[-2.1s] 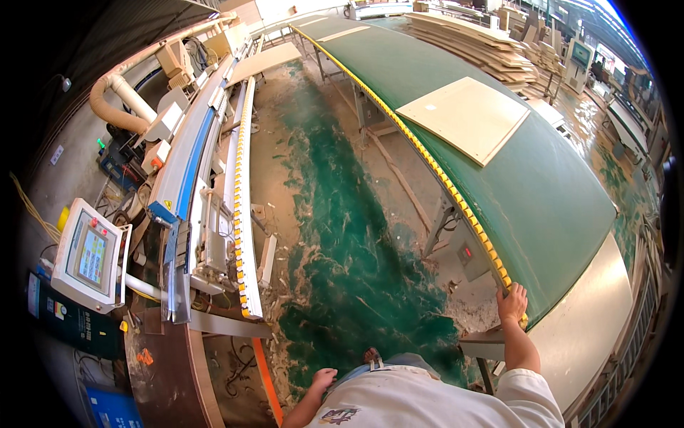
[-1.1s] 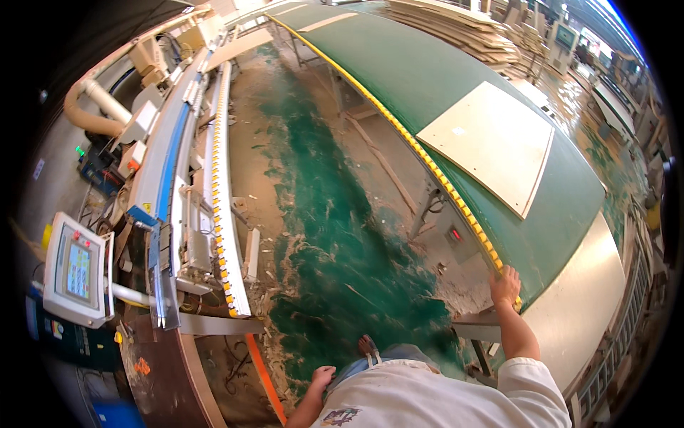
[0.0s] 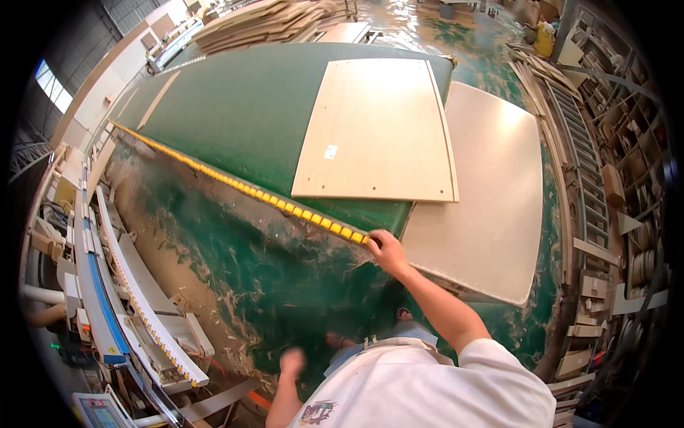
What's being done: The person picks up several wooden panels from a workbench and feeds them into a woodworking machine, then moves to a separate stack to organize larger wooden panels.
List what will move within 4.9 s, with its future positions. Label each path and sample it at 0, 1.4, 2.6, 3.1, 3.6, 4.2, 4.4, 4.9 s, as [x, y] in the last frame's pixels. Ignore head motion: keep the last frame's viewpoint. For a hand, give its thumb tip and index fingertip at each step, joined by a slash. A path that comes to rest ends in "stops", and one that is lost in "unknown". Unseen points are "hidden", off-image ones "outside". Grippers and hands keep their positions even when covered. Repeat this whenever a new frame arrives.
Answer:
wide grooved wooden panel: [376, 128] [491, 179] [391, 403] outside [190, 414] [168, 399] [164, 393] [144, 373]
left hand: [302, 357]/[301, 358] [380, 225]/[379, 221] [483, 244]/[467, 237] outside/[423, 421] outside outside outside outside
right hand: [370, 241]/[372, 235] [462, 261]/[457, 260] [276, 426]/[270, 411] [180, 350]/[188, 341] [167, 304]/[164, 292] [160, 315]/[165, 309] [158, 315]/[162, 309] [150, 301]/[154, 297]

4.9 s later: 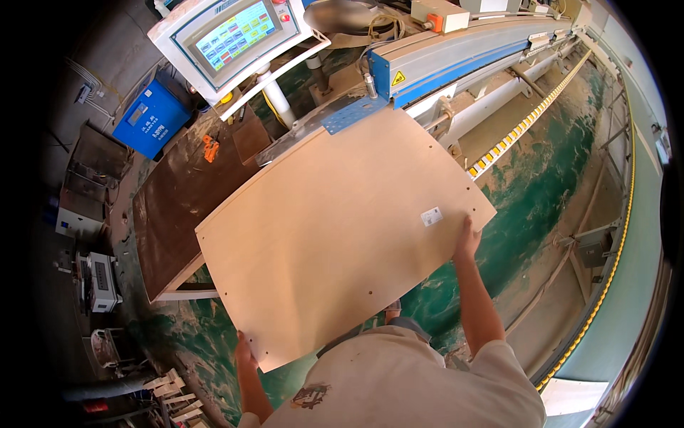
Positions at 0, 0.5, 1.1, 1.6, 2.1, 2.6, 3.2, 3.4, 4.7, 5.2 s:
wide grooved wooden panel: [344, 230] [366, 218] [381, 203] [540, 66] stops
long narrow wooden panel: [572, 396] [572, 396] [572, 396] [572, 396] [572, 396] outside outside outside outside [263, 336]
left hand: [238, 332]/[250, 328] [274, 312]/[288, 321] [259, 347]/[256, 352] [288, 262]/[286, 273] [287, 319]/[284, 320] [321, 324]/[318, 321] outside outside outside [222, 330]/[230, 328]
right hand: [470, 216]/[473, 214] [477, 212]/[479, 215] [386, 291]/[394, 286] [426, 317]/[422, 314] outside outside outside outside outside outside

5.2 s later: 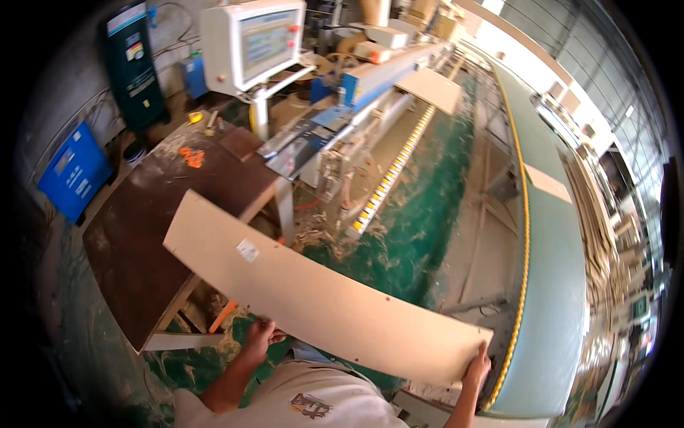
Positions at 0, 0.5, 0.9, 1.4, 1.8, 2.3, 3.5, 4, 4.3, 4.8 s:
long narrow wooden panel: [321, 303] [269, 243] [287, 170] [307, 128] [305, 122] [325, 110] [303, 125] [383, 130] [441, 193] [441, 193]
long wooden panel with drilled holes: [547, 183] [547, 183] [547, 183] [547, 183] [547, 183] [547, 183] [547, 183] [547, 183] [547, 183] [519, 422]
left hand: [272, 320]/[277, 318] [237, 305]/[246, 304] [225, 289]/[227, 287] [246, 261]/[248, 261] [238, 264]/[244, 264] [263, 233]/[267, 232] [276, 218]/[286, 218] [292, 189]/[302, 190] [329, 188]/[333, 190] [442, 386]/[437, 387]
right hand: [484, 343]/[470, 354] [378, 179]/[388, 193] [345, 146]/[349, 152] [338, 153]/[348, 147] [337, 153]/[349, 149] [350, 142]/[360, 139] [372, 232]/[367, 233] [431, 351]/[428, 350] [453, 421]/[448, 419] outside

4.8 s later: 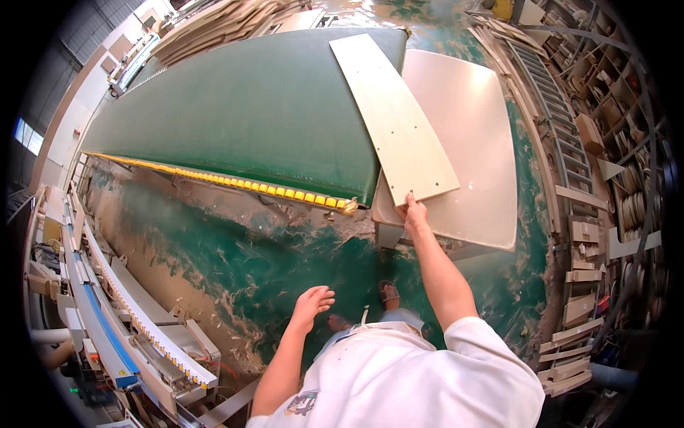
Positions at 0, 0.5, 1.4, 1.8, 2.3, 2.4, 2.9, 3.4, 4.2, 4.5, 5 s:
long wooden panel with drilled holes: [395, 116] [437, 186] [401, 253] [251, 371] outside outside outside [198, 425] [192, 409] [194, 407] [183, 422]
left hand: [322, 290]/[327, 289] [423, 254]/[420, 260] [401, 298]/[407, 288] [285, 392]/[281, 381] outside outside outside [238, 427]/[241, 426] [204, 409]/[206, 405] [197, 406]/[197, 397] outside
right hand: [409, 193]/[405, 196] [446, 310]/[440, 309] [546, 276]/[541, 283] [380, 194]/[385, 197] [169, 340]/[184, 328] [163, 356]/[176, 344] [160, 362]/[157, 353] [167, 376]/[162, 366] [149, 358]/[145, 349] [160, 367]/[158, 362] [232, 421]/[239, 418]

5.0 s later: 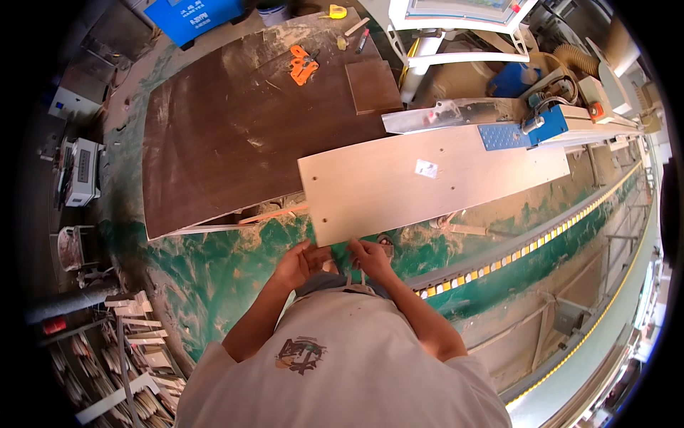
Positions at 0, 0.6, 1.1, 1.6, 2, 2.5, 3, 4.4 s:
long wooden panel with drilled holes: [427, 180] [465, 168] [549, 196] [549, 196] [549, 196] hidden hidden hidden
left hand: [306, 238]/[322, 242] [279, 220]/[286, 222] [334, 206]/[331, 206] [289, 242]/[301, 230] [306, 284]/[310, 275] [254, 412]/[261, 411] outside outside
right hand: [355, 240]/[350, 250] [393, 223]/[380, 239] [435, 222]/[418, 232] [253, 378]/[252, 371] [204, 339]/[202, 337] [209, 396]/[209, 395] [182, 380]/[179, 377] outside

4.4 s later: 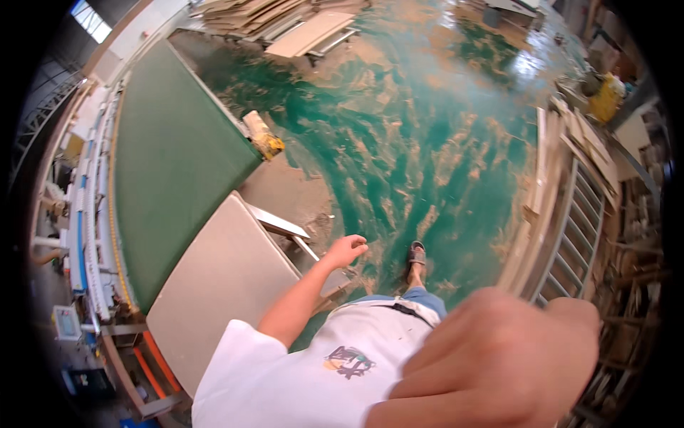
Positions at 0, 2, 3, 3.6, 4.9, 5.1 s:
left hand: [366, 247]/[364, 241] [259, 88]/[261, 91] [207, 57]/[206, 61] [194, 44]/[194, 47] [181, 34]/[182, 36] [176, 37]/[178, 38]
right hand: outside [321, 49]/[323, 49] [240, 35]/[241, 36] [213, 30]/[213, 31] [187, 27]/[187, 27] [182, 26]/[183, 26]

